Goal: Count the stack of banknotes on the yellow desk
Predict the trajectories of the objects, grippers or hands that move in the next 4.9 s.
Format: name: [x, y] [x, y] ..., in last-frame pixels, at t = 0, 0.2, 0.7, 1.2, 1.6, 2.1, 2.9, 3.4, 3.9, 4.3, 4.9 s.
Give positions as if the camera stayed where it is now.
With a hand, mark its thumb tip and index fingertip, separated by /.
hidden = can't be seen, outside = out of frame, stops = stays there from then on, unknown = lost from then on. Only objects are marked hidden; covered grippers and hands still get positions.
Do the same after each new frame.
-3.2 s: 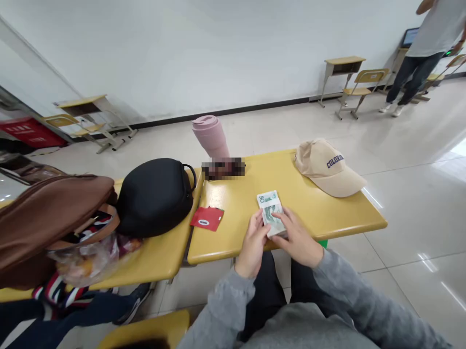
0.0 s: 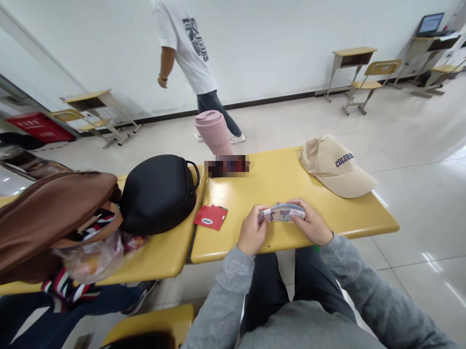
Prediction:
stack of banknotes: [282, 211] [285, 216] [289, 206] [285, 207] [285, 208] [279, 208] [281, 199] [272, 158] [274, 167] [272, 171] [271, 172]
left hand: [268, 219]/[268, 211] [269, 223]/[278, 216] [285, 220]/[282, 201] [279, 215]/[274, 200] [276, 219]/[276, 208] [277, 228]/[279, 206] [264, 181]/[257, 165] [268, 167]/[263, 161] [271, 176]/[273, 171] [272, 175]/[273, 172] [268, 169]/[271, 170]
right hand: [293, 216]/[288, 206] [295, 217]/[286, 205] [285, 212]/[281, 204] [282, 212]/[283, 203] [284, 214]/[282, 208] [287, 205]/[286, 189] [285, 199]/[281, 197] [275, 167]/[275, 162] [276, 172]/[273, 167] [274, 170]/[272, 171] [274, 173]/[273, 177]

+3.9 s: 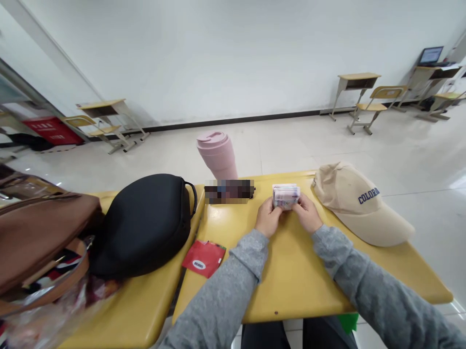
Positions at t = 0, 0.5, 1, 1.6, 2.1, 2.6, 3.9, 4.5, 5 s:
left hand: [283, 207]/[284, 201] [285, 207]/[285, 202] [280, 200]/[283, 199] [282, 201]/[283, 201] [274, 203]/[275, 204] [281, 217]/[284, 203] [278, 198]/[281, 198] [279, 200]/[281, 199] [282, 200]/[283, 200]
right hand: [289, 203]/[285, 196] [287, 201]/[283, 201] [286, 204]/[284, 207] [285, 204]/[284, 207] [287, 201]/[286, 204] [289, 200]/[286, 201] [285, 204]/[282, 203] [290, 197]/[297, 205] [288, 200]/[296, 205]

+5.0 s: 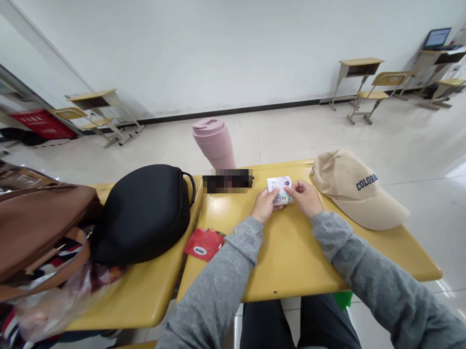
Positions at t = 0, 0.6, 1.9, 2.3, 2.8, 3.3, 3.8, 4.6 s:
stack of banknotes: [280, 191] [278, 190] [280, 199] stops
right hand: [285, 188]/[293, 193] [285, 189]/[290, 190] [292, 184]/[293, 193] [289, 188]/[284, 192] [292, 183]/[292, 193] [287, 188]/[292, 194] [288, 188]/[288, 194] [290, 186]/[290, 200]

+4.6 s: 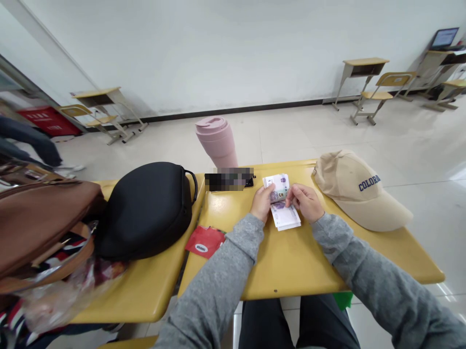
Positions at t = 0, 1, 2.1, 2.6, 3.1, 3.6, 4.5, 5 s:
right hand: [292, 186]/[291, 200] [289, 188]/[295, 193] [290, 187]/[290, 193] [294, 184]/[291, 198] [290, 185]/[297, 192] [289, 186]/[296, 194] [290, 187]/[290, 190] [291, 186]/[293, 193]

